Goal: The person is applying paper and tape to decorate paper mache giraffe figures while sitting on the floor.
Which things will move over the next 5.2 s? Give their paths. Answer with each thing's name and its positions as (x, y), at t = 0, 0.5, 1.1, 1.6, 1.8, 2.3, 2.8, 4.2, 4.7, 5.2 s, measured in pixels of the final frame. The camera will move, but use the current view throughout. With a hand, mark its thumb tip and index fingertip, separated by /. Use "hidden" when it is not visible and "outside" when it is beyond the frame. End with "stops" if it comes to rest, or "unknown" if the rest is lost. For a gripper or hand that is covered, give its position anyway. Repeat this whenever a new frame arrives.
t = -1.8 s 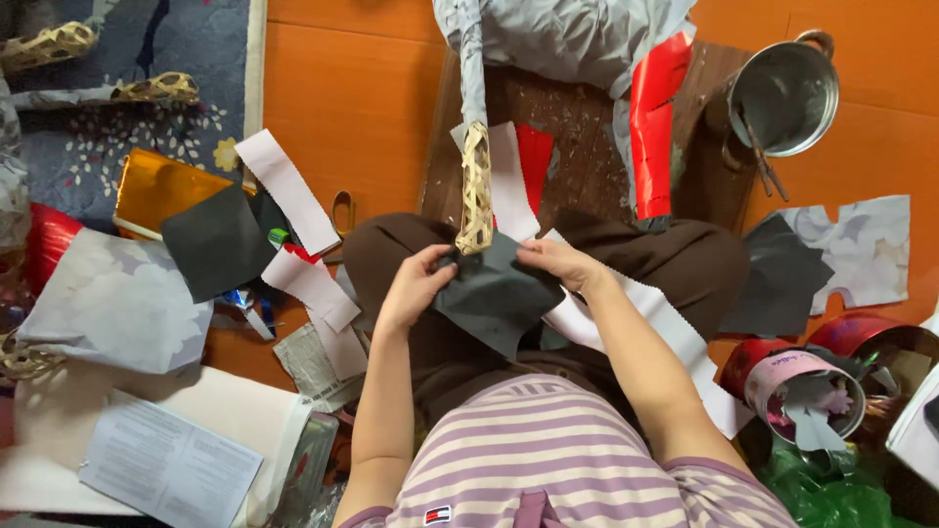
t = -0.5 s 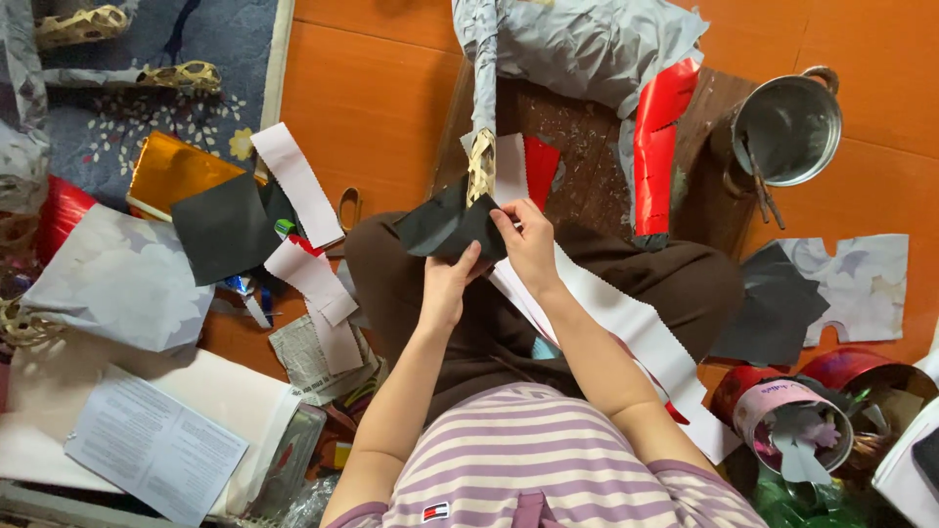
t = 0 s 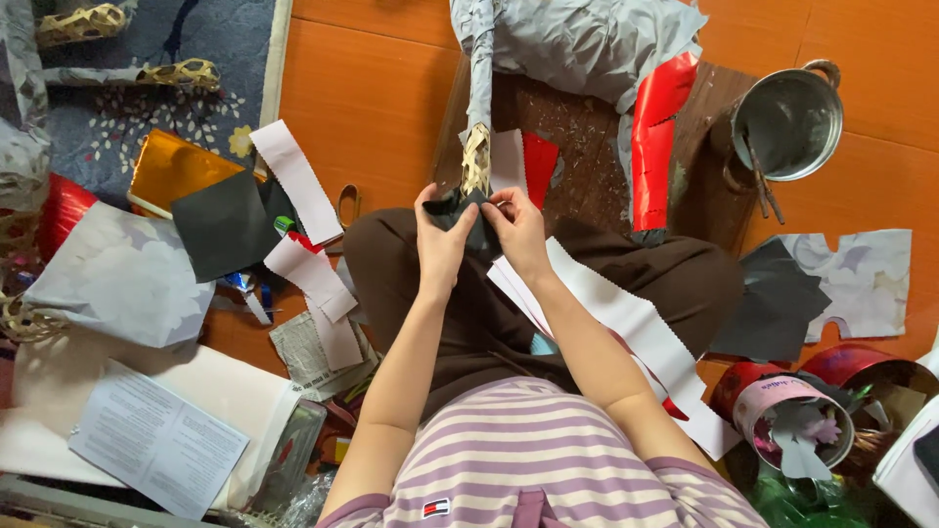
paper mache giraffe figure: (575, 41) (569, 48) (567, 41) (564, 25) (565, 19) (557, 39) (552, 25) (566, 9) (567, 10) (559, 23)
black paper square: (467, 220) (475, 233) (484, 229) (460, 225) (454, 230) (454, 232) (449, 220) (441, 217) (463, 205) (439, 230)
red paper strip with white back: (624, 323) (624, 323) (624, 323) (624, 323) (624, 323) (624, 323) (607, 318) (736, 222) (578, 253) (541, 223)
left hand: (471, 206)/(440, 187) (496, 207)/(459, 154) (488, 208)/(465, 161) (470, 194)/(466, 165) (448, 188)/(466, 161) (457, 201)/(467, 161) (452, 185)/(462, 162) (444, 176)/(463, 157) (447, 149)/(484, 166) (418, 197)/(434, 205)
right hand: (485, 205)/(490, 203) (484, 205)/(481, 202) (485, 246)/(492, 240) (472, 230)/(475, 214) (463, 220)/(471, 205) (461, 210)/(457, 198) (513, 282)/(527, 253) (760, 98)/(753, 97) (494, 182)/(487, 157) (448, 224)/(437, 191)

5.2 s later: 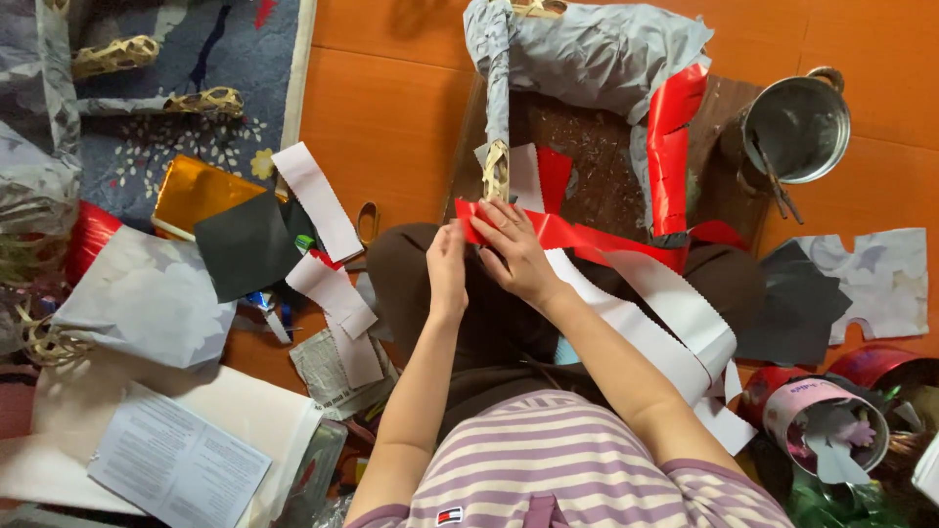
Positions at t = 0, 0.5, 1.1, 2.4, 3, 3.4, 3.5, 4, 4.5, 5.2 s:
black paper square: (475, 252) (490, 255) (490, 255) (495, 249) hidden hidden hidden (483, 252) hidden hidden
red paper strip with white back: (587, 242) (586, 237) (591, 238) (565, 233) (431, 58) (543, 171) (542, 165) (526, 181) (478, 198) (528, 157)
left hand: (452, 222)/(467, 228) (453, 223)/(458, 228) (469, 229)/(466, 212) (483, 207)/(486, 192) (487, 109)/(479, 83) (508, 199)/(467, 168) (500, 201)/(471, 181) (496, 212)/(484, 188) (503, 213)/(445, 168) (514, 175)/(474, 145)
right hand: (486, 247)/(476, 215) (528, 239)/(515, 250) (516, 232)/(513, 223) (484, 195)/(482, 199) (476, 212)/(504, 176) (510, 199)/(503, 211) (508, 197)/(500, 209) (516, 201)/(502, 212) (471, 180)/(466, 179) (530, 175)/(517, 180)

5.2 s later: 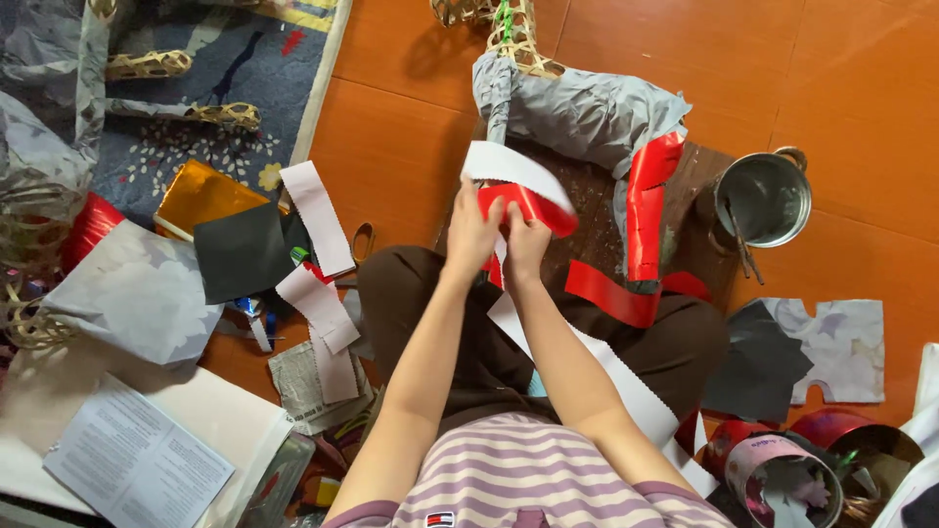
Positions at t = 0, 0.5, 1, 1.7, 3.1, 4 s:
paper mache giraffe figure: (577, 114) (576, 109) (574, 108) (584, 104) (577, 94) (562, 105)
red paper strip with white back: (521, 191) (515, 206) (492, 224) (476, 227) (479, 220) (490, 176)
left hand: (510, 205)/(474, 174) (506, 215)/(476, 187) (499, 218)/(477, 191) (461, 136)/(424, 95) (503, 221)/(479, 165) (487, 166)/(468, 157)
right hand: (525, 206)/(513, 209) (514, 211)/(506, 210) (492, 182)/(476, 195) (476, 182)/(493, 171) (478, 170)/(471, 171) (496, 168)/(494, 182)

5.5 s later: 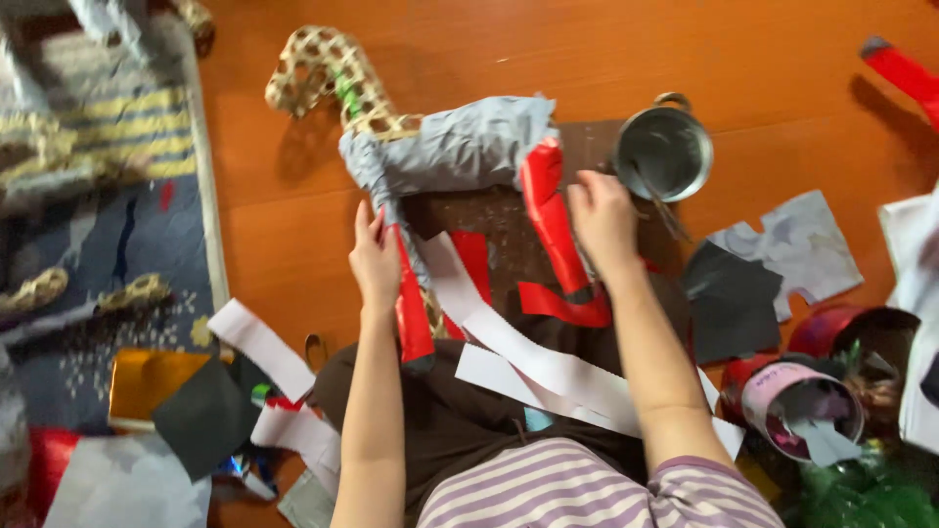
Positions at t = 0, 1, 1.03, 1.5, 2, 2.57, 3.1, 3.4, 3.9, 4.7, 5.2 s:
paper mache giraffe figure: (452, 147) (474, 174) (477, 174) (494, 168) (491, 175) (490, 172) (488, 161) (485, 161) (478, 151) (502, 154) (488, 154)
red paper strip with white back: (411, 301) (449, 289) (453, 289) (475, 293) (470, 292) (471, 292) (457, 285) (458, 284) (455, 256) (477, 267) (474, 262)
wooden glue stick: (657, 202) (685, 205) (675, 213) (465, 260) (462, 244) (519, 236) (633, 221) (693, 213) stops
left hand: (391, 226)/(360, 200) (402, 225)/(409, 208) (402, 225)/(409, 208) (419, 231)/(425, 216) (435, 246)/(424, 212) (433, 247)/(423, 212) (388, 229)/(399, 197) (371, 239)/(398, 198) (454, 247)/(417, 220) (459, 246)/(432, 213) (454, 240)/(431, 210)
right hand: (571, 192)/(578, 178) (705, 254)/(698, 231) (698, 254)/(689, 232) (506, 286)/(499, 269) (493, 273)/(486, 258) (518, 243)/(508, 227) (636, 200)/(639, 188) (428, 220)/(460, 226) (450, 189)/(458, 194) (473, 202)/(473, 211) (465, 199)/(452, 203)

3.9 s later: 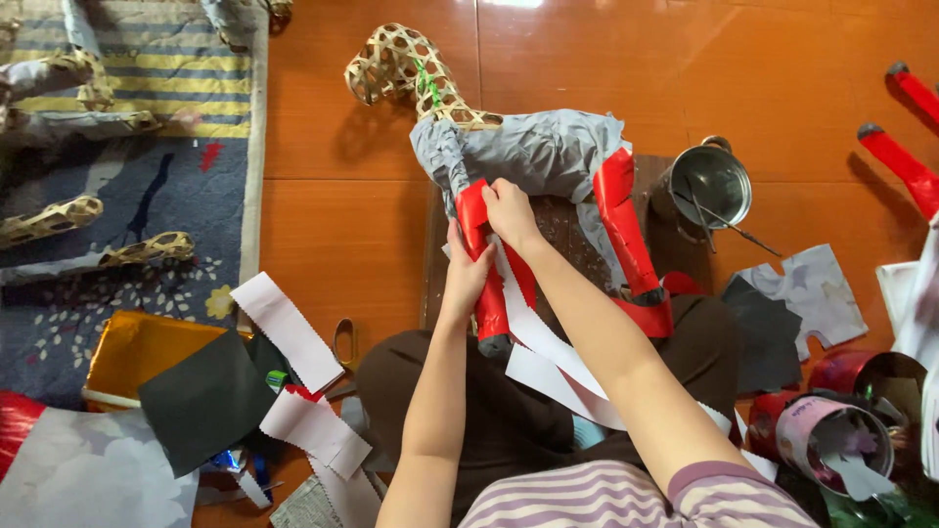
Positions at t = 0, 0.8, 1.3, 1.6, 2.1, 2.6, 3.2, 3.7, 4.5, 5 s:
paper mache giraffe figure: (521, 153) (528, 161) (511, 164) (508, 170) (509, 189) (558, 216) (578, 188) (381, 240) (438, 218) (438, 218)
black paper square: (494, 346) (494, 346) (494, 346) (494, 346) (494, 346) (521, 309) (746, 473) hidden hidden (510, 350)
red paper strip with white back: (481, 257) (493, 272) (496, 265) (496, 268) (496, 275) (495, 220) (648, 297) (476, 284) stops
red paper strip with white back: (648, 315) (648, 315) (648, 315) (648, 315) (648, 315) (648, 315) (648, 315) (648, 315) (729, 330) (834, 355)
left hand: (492, 244)/(451, 214) (497, 243)/(468, 208) (494, 236)/(465, 206) (494, 238)/(465, 206) (492, 238)/(454, 218) (488, 297)/(461, 285) (499, 399)/(494, 324) (477, 277)/(463, 258) (468, 334)/(473, 324) (526, 361)/(538, 352)
right hand: (484, 188)/(489, 195) (485, 210)/(482, 220) (484, 204)/(469, 208) (481, 169)/(460, 189) (521, 243)/(493, 249) (512, 251)/(503, 255) (728, 382)/(652, 367) (557, 388)/(556, 362) (623, 309)/(630, 285) (696, 305)/(688, 287)

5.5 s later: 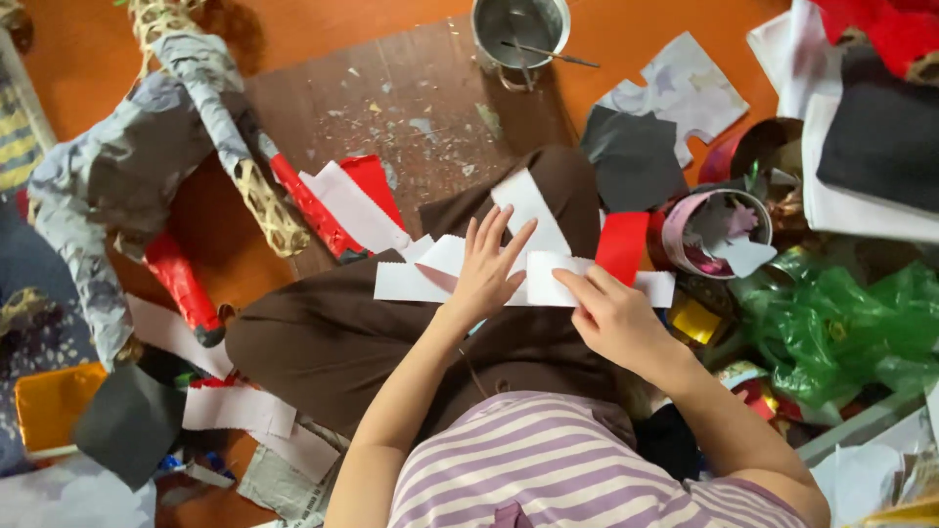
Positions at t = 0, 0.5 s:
red paper strip with white back: (587, 264) (572, 285)
left hand: (523, 274)/(536, 223) (505, 268)/(521, 252)
right hand: (578, 305)/(557, 274) (607, 314)/(586, 289)

